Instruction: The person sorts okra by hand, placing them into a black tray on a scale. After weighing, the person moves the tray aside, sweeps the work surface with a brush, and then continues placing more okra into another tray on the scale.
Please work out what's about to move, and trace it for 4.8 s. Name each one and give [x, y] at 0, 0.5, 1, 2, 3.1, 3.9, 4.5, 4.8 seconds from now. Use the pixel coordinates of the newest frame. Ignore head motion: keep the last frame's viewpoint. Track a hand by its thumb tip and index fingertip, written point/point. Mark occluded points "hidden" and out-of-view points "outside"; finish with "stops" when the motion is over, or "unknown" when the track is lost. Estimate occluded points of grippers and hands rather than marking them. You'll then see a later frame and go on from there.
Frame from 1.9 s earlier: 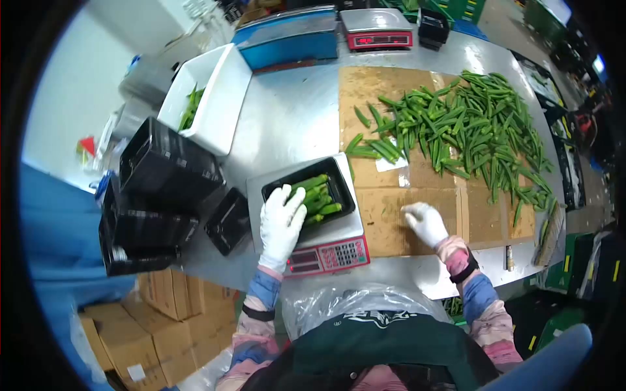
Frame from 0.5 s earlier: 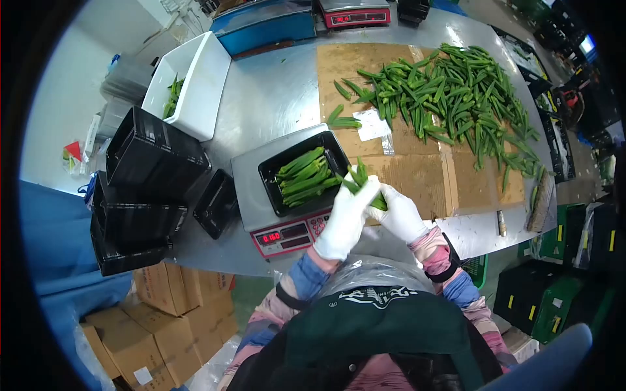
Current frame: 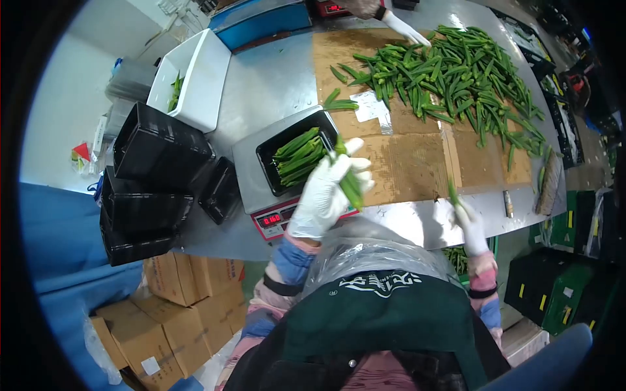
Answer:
black plastic tray: [298, 153] [298, 153] [298, 153] [259, 97] [255, 86] stops
black plastic tray: [219, 191] [219, 191] [219, 191] hidden [219, 189] [265, 167] [271, 172] [271, 172]
small handful of okra: [347, 176] [306, 161] [306, 161] [259, 96] [254, 87] [254, 87] [261, 80] [259, 79]
left hand: [343, 158]/[355, 145] [266, 142]/[260, 124] [209, 191]/[216, 183] [244, 110]/[247, 110] [219, 207]/[221, 207] [262, 189]/[262, 181] [254, 81]/[255, 79] [254, 80]/[253, 75]
right hand: [458, 206]/[451, 200] [450, 222]/[454, 214] [404, 226]/[404, 217] [404, 213]/[408, 213] [405, 208]/[409, 211] [405, 204]/[412, 213] stops

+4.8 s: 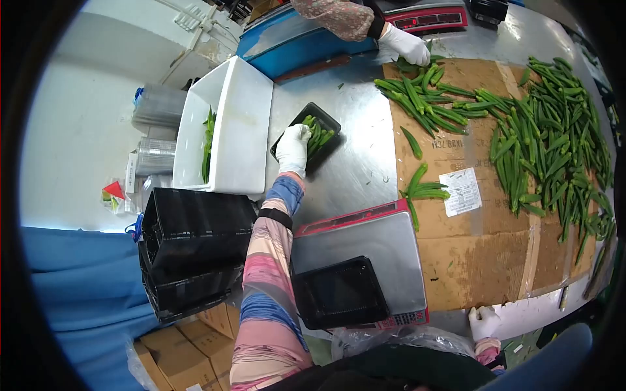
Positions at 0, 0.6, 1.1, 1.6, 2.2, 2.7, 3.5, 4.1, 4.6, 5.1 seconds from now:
small handful of okra: [315, 135] [317, 137] [311, 140] [304, 141] stops
left hand: [308, 135]/[307, 129] [316, 129]/[313, 130] [294, 119]/[292, 124] [230, 252]/[231, 256] [294, 282]/[298, 276] [277, 287]/[276, 283] [381, 354]/[375, 348] [493, 317]/[496, 289] [498, 315]/[488, 280] [554, 240]/[562, 202]
right hand: [473, 310]/[479, 320] [473, 311]/[479, 320] [473, 310]/[479, 320] [474, 308]/[477, 317] [472, 312]/[474, 312] [472, 310]/[475, 311] [471, 309]/[472, 308] [594, 267]/[598, 265] [609, 226]/[611, 213] [611, 166]/[617, 173]

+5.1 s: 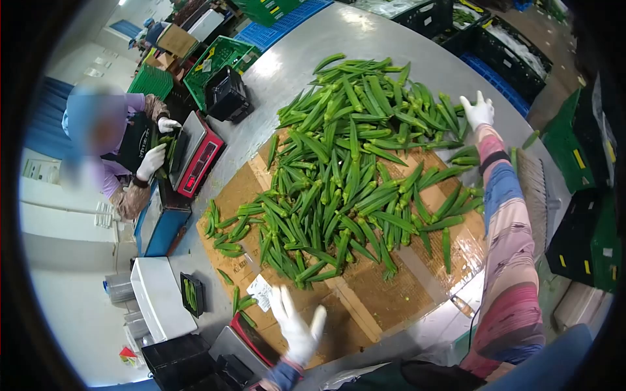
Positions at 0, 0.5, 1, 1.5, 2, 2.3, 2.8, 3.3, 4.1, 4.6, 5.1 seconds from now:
heap of okra pods: [347, 166] [362, 150] [332, 197] [294, 256] [315, 298] [306, 302] stops
left hand: [321, 311]/[284, 290] [356, 123]/[340, 88] [308, 191]/[302, 169] [282, 301]/[272, 288] [324, 366]/[321, 352] [323, 383]/[321, 375] [326, 375]/[316, 361] outside/[317, 388] [320, 384]/[319, 382] stops
right hand: [460, 97]/[479, 91] [404, 103]/[408, 100] [316, 186]/[323, 171] [314, 302]/[284, 281] [362, 336]/[331, 333] [379, 364]/[355, 356] [314, 341]/[299, 325] [346, 370]/[339, 366] [338, 369]/[340, 361] [348, 371]/[348, 363] [302, 341]/[306, 334]

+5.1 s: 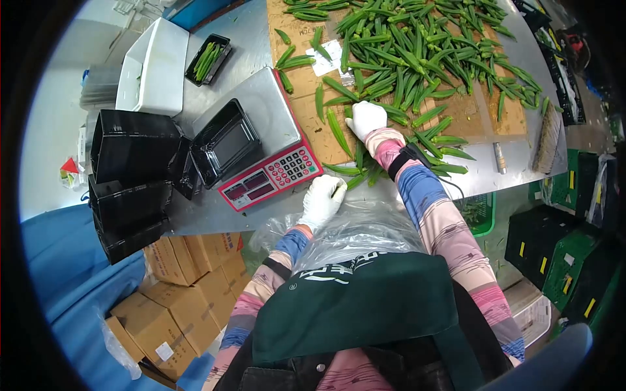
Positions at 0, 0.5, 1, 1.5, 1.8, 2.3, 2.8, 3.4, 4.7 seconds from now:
single okra pod: [360, 144] [360, 144] [346, 133] [486, 173] hidden hidden hidden hidden hidden
bunch of okra pods: hidden hidden hidden [373, 145] [374, 140] [368, 141] [354, 140] [357, 147] [359, 142]
bunch of okra pods: hidden hidden hidden [447, 167] [445, 170] [446, 176] [462, 182] [480, 191] [454, 156]
left hand: [345, 188]/[341, 186] [344, 185]/[342, 182] [345, 186]/[342, 183] [349, 182]/[346, 177] [375, 148]/[373, 135] [374, 147]/[372, 136] [367, 140]/[370, 135] [377, 152]/[377, 144] [375, 152]/[367, 140]
right hand: [347, 121]/[357, 114] [457, 186]/[459, 184] [340, 143]/[352, 141] [479, 177]/[482, 169] [456, 178]/[453, 161] [449, 182]/[452, 167] [457, 186]/[452, 178] [479, 190]/[467, 181] [462, 164]/[463, 150]

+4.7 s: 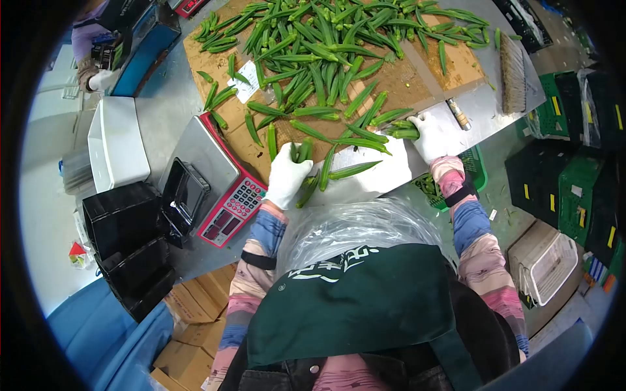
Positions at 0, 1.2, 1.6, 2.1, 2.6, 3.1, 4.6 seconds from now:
black plastic tray: [183, 195] [183, 195] [183, 195] [183, 195] [183, 195] [183, 195] [196, 172]
bunch of okra pods: [301, 152] [306, 148] [209, 180] [184, 193] [184, 193] [184, 193] [193, 171]
bunch of okra pods: [404, 130] [311, 142] [208, 184] [184, 200] [184, 200] [184, 200] [201, 176]
few okra pods: hidden hidden [309, 188] [294, 195] [261, 192] [168, 201] [197, 171]
left hand: [310, 160]/[300, 151] [320, 159]/[315, 140] [201, 190]/[202, 155] [157, 198]/[142, 188] [206, 222]/[205, 207] [184, 208]/[167, 195] [189, 210]/[175, 201]
right hand: [415, 136]/[411, 120] [312, 186]/[320, 141] [331, 168]/[326, 157] [324, 192]/[318, 185] [283, 199]/[273, 181] [276, 200]/[262, 178] [311, 168]/[314, 177]

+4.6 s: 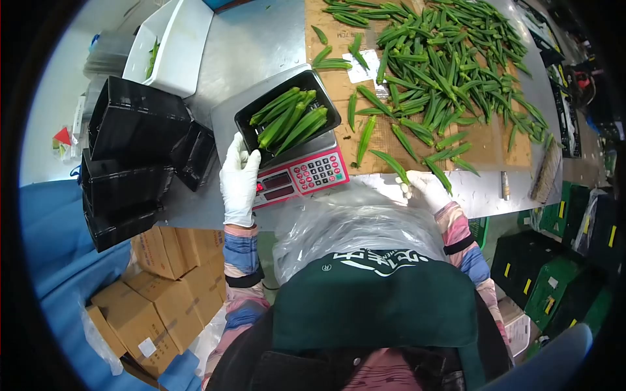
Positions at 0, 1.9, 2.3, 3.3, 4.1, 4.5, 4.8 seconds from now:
black plastic tray: [288, 117] [242, 48] stops
black plastic tray: [196, 156] [196, 156] [196, 156] [196, 161] [254, 120] stops
bunch of okra pods: [282, 115] [241, 45] stops
bunch of okra pods: [295, 125] [249, 50] [243, 48] stops
few okra pods: [298, 117] [253, 44] [244, 44] stops
handful of okra pods: hidden [367, 138] [367, 138] [367, 138] [367, 138] [377, 124] [429, 126]
handful of okra pods: hidden [439, 175] [439, 175] [439, 175] [439, 175] [433, 172] [454, 156]
left hand: [257, 153]/[240, 135] [224, 76]/[223, 70] [201, 87]/[200, 83] [201, 174]/[197, 171] [355, 139]/[355, 118] [377, 134]/[372, 120] [421, 129]/[426, 121]
right hand: [407, 175]/[400, 184] [394, 182]/[396, 195] [395, 182]/[395, 195] [349, 121]/[357, 120] [460, 171]/[466, 160] [436, 182]/[438, 170] [456, 167]/[459, 154]

